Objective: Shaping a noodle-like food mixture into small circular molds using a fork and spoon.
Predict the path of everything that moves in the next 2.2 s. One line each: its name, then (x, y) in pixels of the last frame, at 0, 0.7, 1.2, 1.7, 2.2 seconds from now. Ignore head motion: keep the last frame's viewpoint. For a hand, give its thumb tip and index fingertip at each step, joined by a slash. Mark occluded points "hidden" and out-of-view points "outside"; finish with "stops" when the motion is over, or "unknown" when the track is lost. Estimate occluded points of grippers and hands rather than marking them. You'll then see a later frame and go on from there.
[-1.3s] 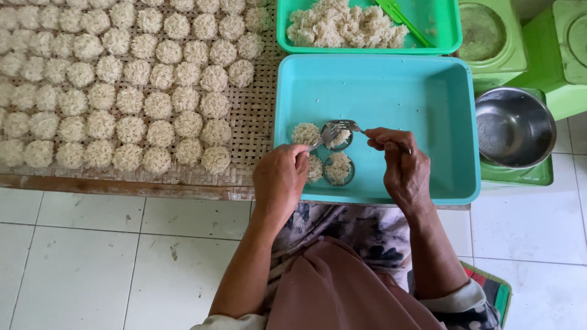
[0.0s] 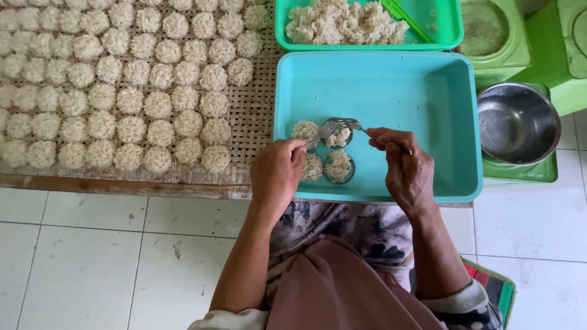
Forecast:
metal fork: (360, 128) (375, 128) (353, 135) (366, 136) (371, 133)
metal spoon: (318, 138) (326, 145) (309, 146) (313, 144) (313, 144)
left hand: (300, 149)/(303, 145) (308, 159)/(309, 156) (292, 159)/(293, 154) (296, 158)/(298, 153) (297, 156)/(297, 153)
right hand: (393, 138)/(381, 141) (408, 140)/(392, 144) (386, 141)/(374, 147) (403, 140)/(388, 146) (400, 137)/(386, 144)

